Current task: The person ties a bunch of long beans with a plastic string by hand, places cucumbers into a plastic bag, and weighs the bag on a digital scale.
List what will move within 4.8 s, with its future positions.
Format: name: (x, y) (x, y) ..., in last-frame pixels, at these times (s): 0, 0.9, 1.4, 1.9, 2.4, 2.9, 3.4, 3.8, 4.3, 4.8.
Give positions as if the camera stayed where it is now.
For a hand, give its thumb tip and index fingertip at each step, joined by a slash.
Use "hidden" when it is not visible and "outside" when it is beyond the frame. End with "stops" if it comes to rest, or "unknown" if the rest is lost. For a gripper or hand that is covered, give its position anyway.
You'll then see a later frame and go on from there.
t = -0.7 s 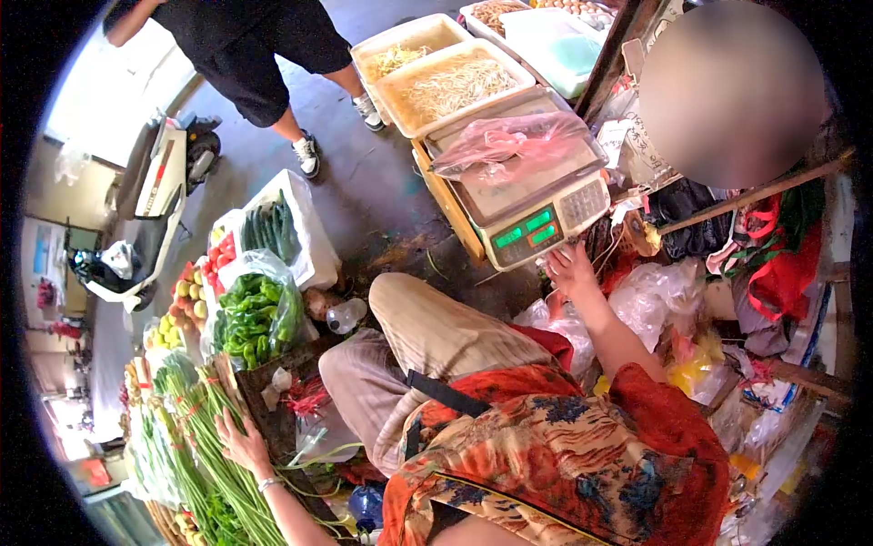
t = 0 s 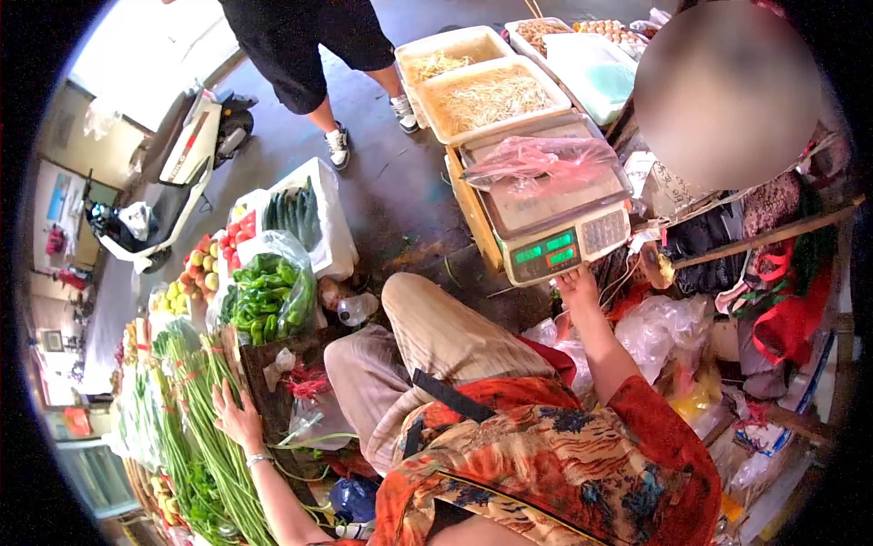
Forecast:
digital scale: (548, 198) (556, 213) stops
right hand: (586, 257)/(574, 262) (601, 277)/(589, 273) (594, 289)/(572, 287) (589, 296)/(567, 296) (586, 296)/(565, 296) (586, 295)/(568, 294) (600, 284)/(590, 295) (474, 133)/(482, 121) (456, 140)/(449, 141) (506, 307)/(503, 313)

